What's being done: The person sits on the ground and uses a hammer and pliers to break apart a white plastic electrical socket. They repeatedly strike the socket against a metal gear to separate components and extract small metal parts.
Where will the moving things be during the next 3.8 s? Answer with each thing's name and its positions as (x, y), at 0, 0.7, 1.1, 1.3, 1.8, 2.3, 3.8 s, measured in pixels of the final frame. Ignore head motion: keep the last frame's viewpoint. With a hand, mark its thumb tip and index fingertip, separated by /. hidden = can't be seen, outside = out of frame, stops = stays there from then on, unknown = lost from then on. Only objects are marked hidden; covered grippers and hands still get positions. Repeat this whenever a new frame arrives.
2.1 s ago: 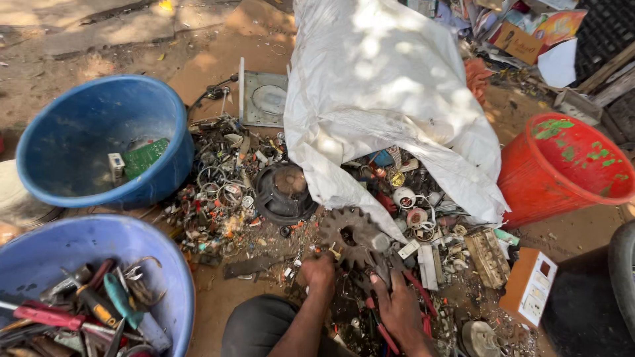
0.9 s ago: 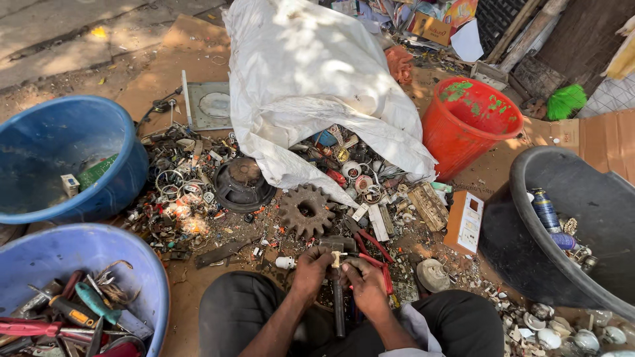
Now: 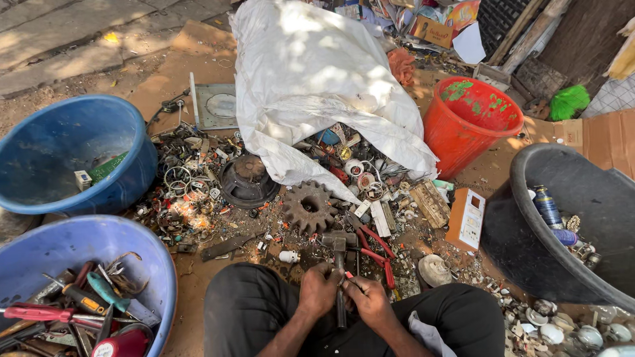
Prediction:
small brass socket part: (342, 280) (346, 277) (348, 276) (349, 275) (340, 278) (331, 284) (330, 285)
left hand: (340, 271)/(339, 274) (349, 278)/(350, 270) (350, 273)/(350, 268) (346, 267)/(345, 264) (338, 266)/(339, 272) (329, 274)/(329, 280) (332, 275)/(334, 282)
right hand: (346, 284)/(344, 295) (353, 277)/(353, 286) (353, 278)/(356, 289) (348, 280)/(345, 283) (345, 286)/(345, 280) (338, 289)/(339, 281) (336, 288)/(337, 285)

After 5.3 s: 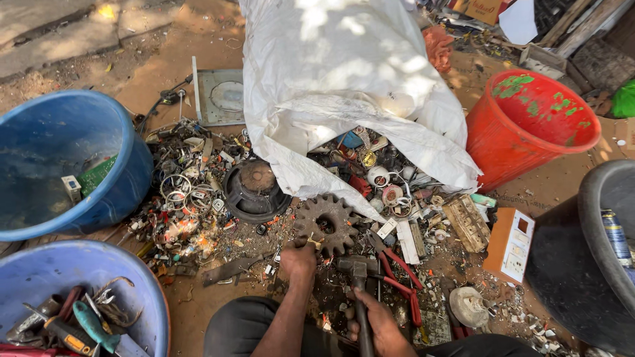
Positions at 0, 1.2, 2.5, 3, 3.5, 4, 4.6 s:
hammer with dark handle: (360, 297) (345, 254) outside stops
small brass socket part: (314, 240) (308, 232) (357, 320) (355, 329) (353, 329) (365, 323) (364, 328)
left hand: (311, 245)/(305, 241) (310, 245)/(302, 241) (362, 323)/(359, 312) (355, 324)/(354, 322) (350, 326)/(347, 312) (363, 334)/(359, 328) (364, 328)/(367, 326)
right hand: (355, 292)/(350, 299) (343, 267)/(347, 264) (371, 341)/(373, 333) (370, 349)/(378, 349) (362, 340)/(362, 331) (369, 325)/(363, 320) (382, 311)/(373, 321)

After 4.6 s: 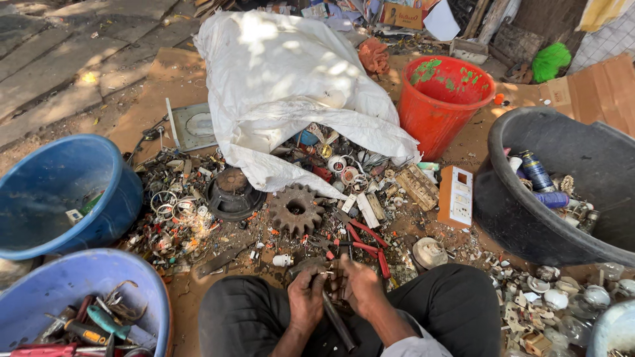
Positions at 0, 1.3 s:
right hand: (342, 259)/(336, 269) (329, 278)/(324, 274)

